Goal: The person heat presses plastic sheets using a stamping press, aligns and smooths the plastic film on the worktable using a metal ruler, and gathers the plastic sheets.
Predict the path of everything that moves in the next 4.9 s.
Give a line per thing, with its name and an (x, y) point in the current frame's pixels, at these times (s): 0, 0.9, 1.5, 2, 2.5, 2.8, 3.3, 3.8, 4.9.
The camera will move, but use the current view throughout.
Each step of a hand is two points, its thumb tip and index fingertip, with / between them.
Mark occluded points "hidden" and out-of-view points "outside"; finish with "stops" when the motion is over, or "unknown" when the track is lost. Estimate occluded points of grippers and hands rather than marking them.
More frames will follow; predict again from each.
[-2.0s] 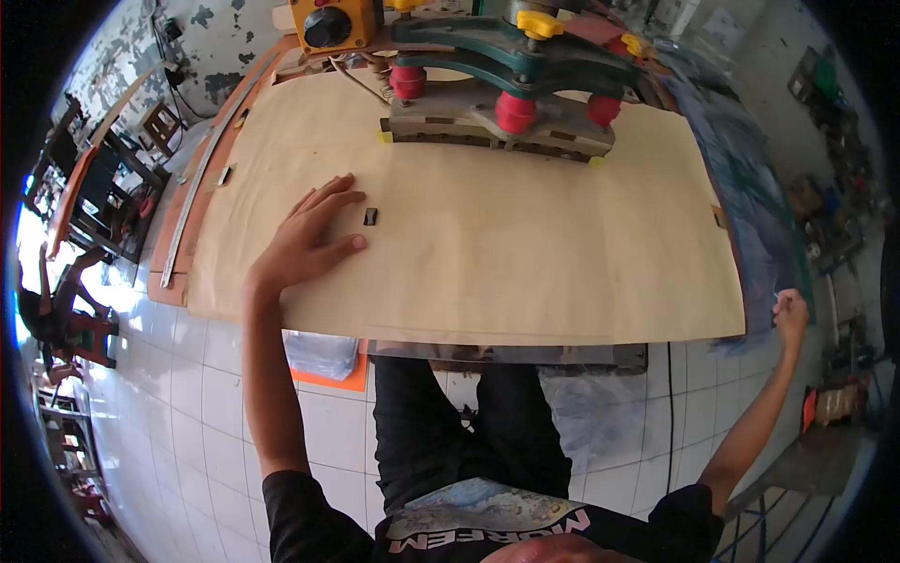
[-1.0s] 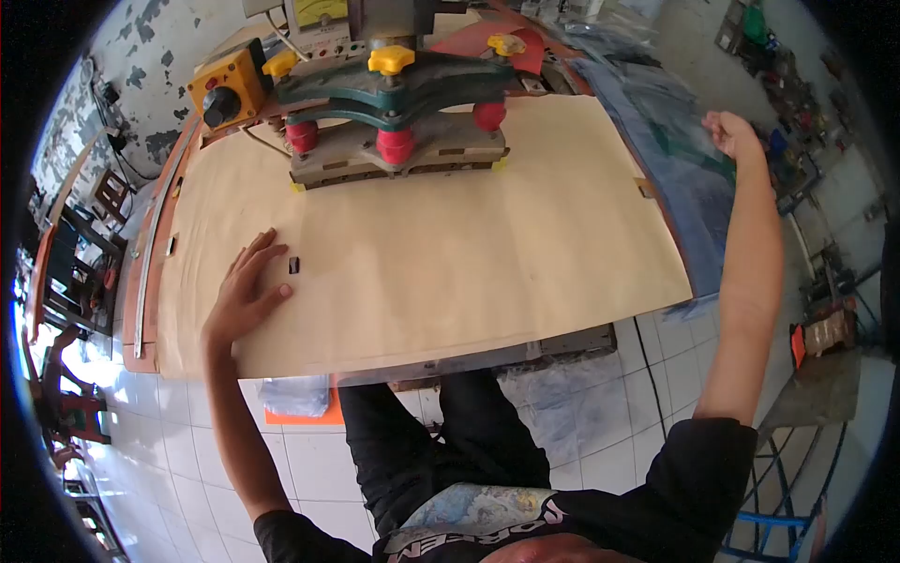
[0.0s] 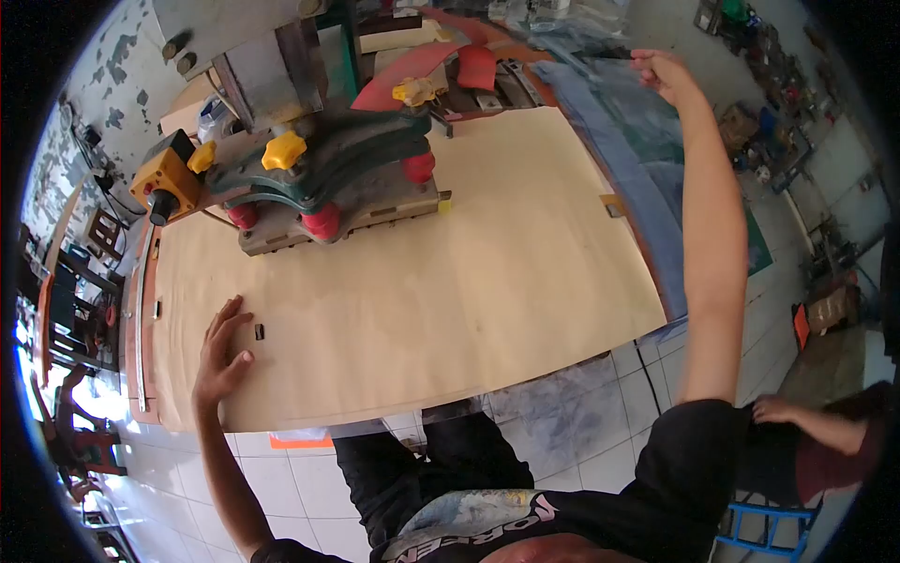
long clear plastic sheet: (629, 148) (690, 200) (704, 155) (787, 159) (566, 371) (461, 421) (407, 374) (425, 378) (434, 454)
left hand: (254, 355)/(245, 316) (665, 159)/(651, 145) outside (729, 21)/(714, 11) (589, 447)/(600, 428) outside (258, 539)/(262, 535) (259, 495)/(269, 473) (286, 520)/(280, 509)
right hand: (640, 59)/(631, 51) (705, 126)/(689, 122) (634, 201)/(633, 183) (635, 201)/(633, 185) (603, 222)/(561, 252) (545, 180)/(536, 183) (583, 149)/(577, 144) (616, 221)/(608, 204) (708, 233)/(697, 240)

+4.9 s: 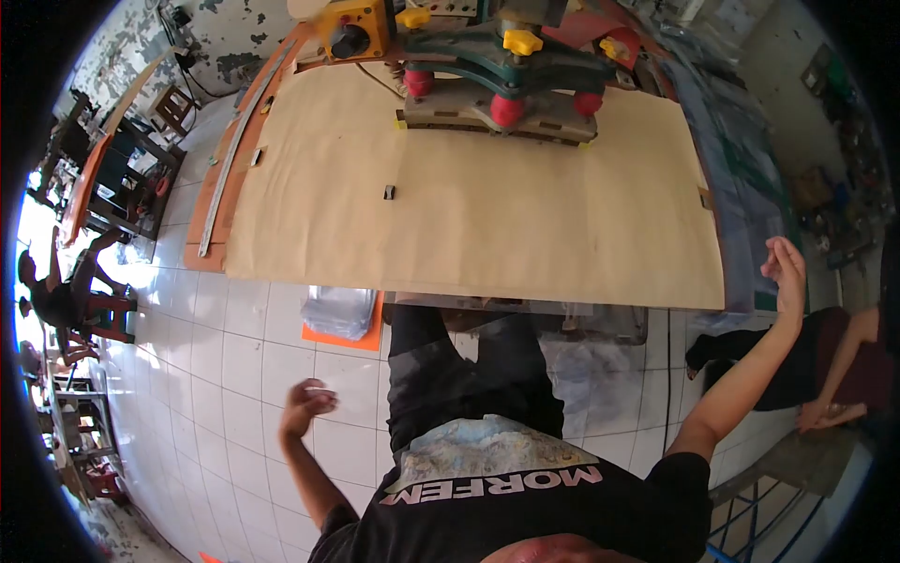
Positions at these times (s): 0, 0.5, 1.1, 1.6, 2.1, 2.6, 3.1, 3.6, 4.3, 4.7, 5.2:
long clear plastic sheet: (520, 352) (478, 328) (452, 237) (442, 181) (447, 167) (513, 172) (514, 169) (513, 166) (443, 161) stops
left hand: (325, 399)/(321, 386) (197, 331)/(186, 330) (230, 178)/(232, 189) (259, 150)/(256, 159) (258, 147)/(256, 152) (258, 149)/(255, 152) (256, 148)/(250, 152) (257, 148)/(251, 153) (258, 151)/(253, 156) (256, 158)/(253, 156) (251, 160)/(252, 153)
right hand: (778, 239)/(768, 243) (776, 276)/(774, 284) (728, 212)/(727, 217) (717, 201)/(718, 206) (711, 205)/(713, 204) (706, 205)/(707, 205) (708, 205)/(709, 204) (707, 201)/(708, 199) (709, 206)/(709, 201) stops

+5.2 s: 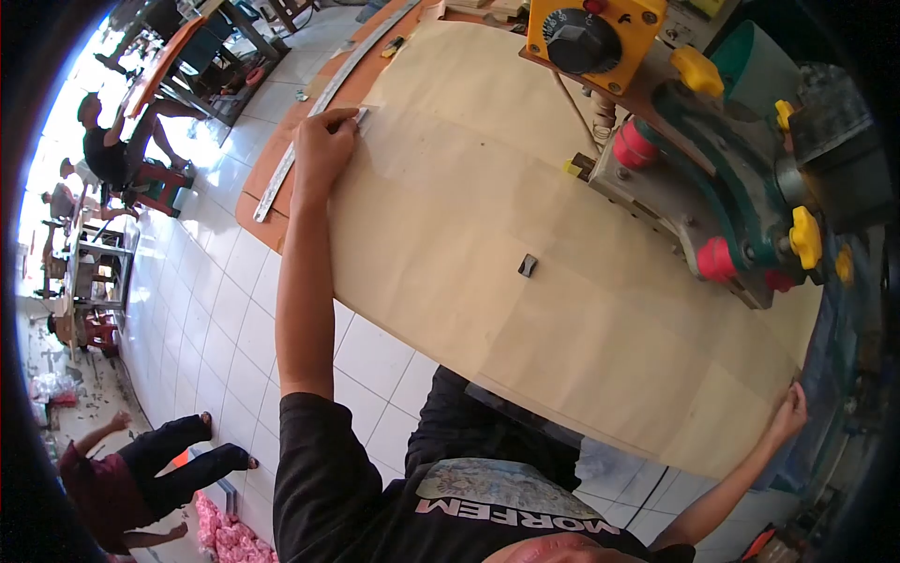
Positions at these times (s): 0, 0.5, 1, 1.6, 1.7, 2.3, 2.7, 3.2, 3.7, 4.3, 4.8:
long clear plastic sheet: (598, 239) (599, 238) (603, 243) (672, 288) (672, 291) (656, 279) (613, 242) (621, 252) (621, 251) (621, 254) (617, 247)

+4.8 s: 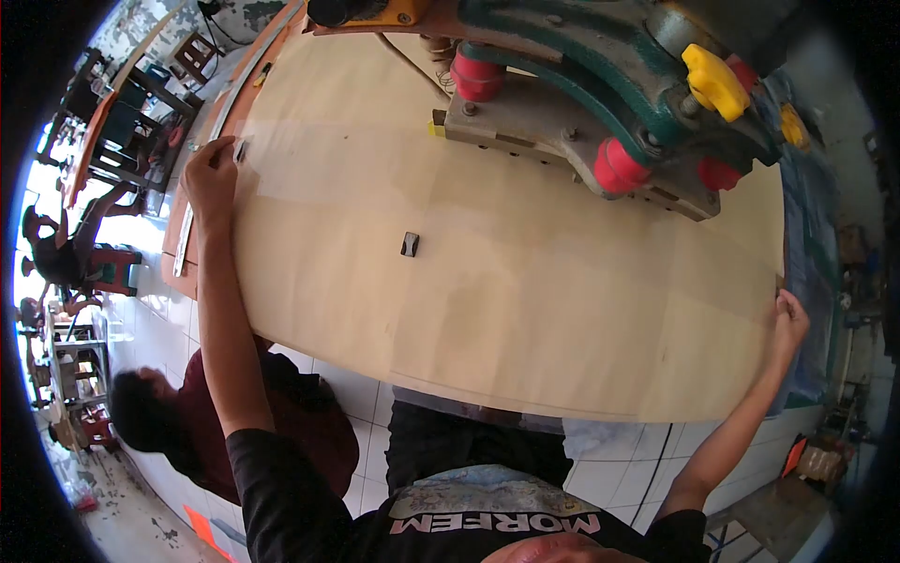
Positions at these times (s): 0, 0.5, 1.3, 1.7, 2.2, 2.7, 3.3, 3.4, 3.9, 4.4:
long clear plastic sheet: (513, 200) (534, 204) (534, 206) (528, 205) (525, 206) (544, 216) (546, 216) (547, 216) (547, 218) (497, 198)

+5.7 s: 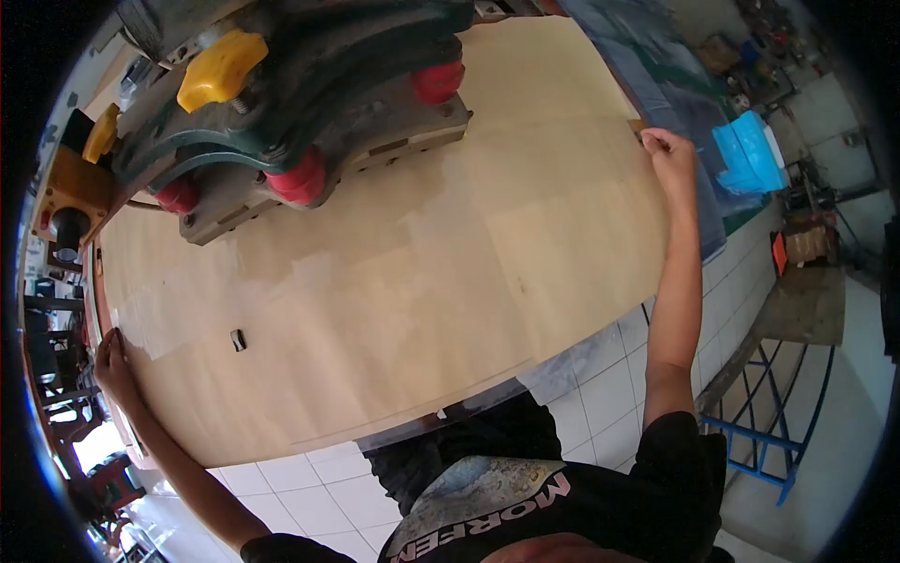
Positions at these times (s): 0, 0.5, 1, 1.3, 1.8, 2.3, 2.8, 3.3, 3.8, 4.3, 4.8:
long clear plastic sheet: (359, 222) (341, 234) (313, 231) (312, 233) (309, 234) (306, 234) (306, 231) (358, 219) (347, 223) (343, 224) (320, 227)

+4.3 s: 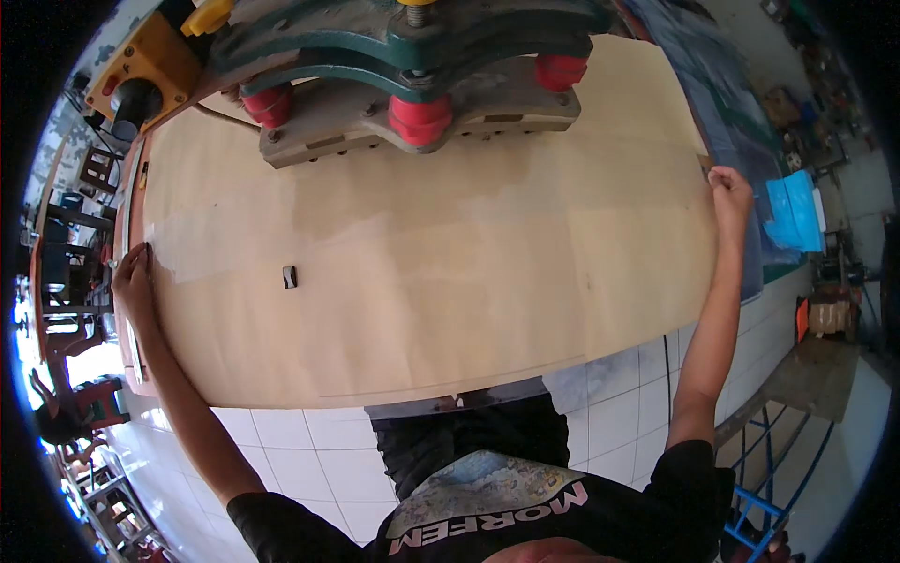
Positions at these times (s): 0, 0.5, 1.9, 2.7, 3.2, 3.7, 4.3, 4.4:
long clear plastic sheet: (422, 187) (397, 186) (422, 172) stops
left hand: (140, 251)/(141, 243) (142, 252)/(141, 245) (102, 290)/(107, 273) (137, 332)/(150, 320) stops
right hand: (712, 171)/(713, 168) (713, 173)/(715, 169) (745, 202)/(742, 201) (735, 254)/(725, 267) (734, 254)/(723, 261) stops

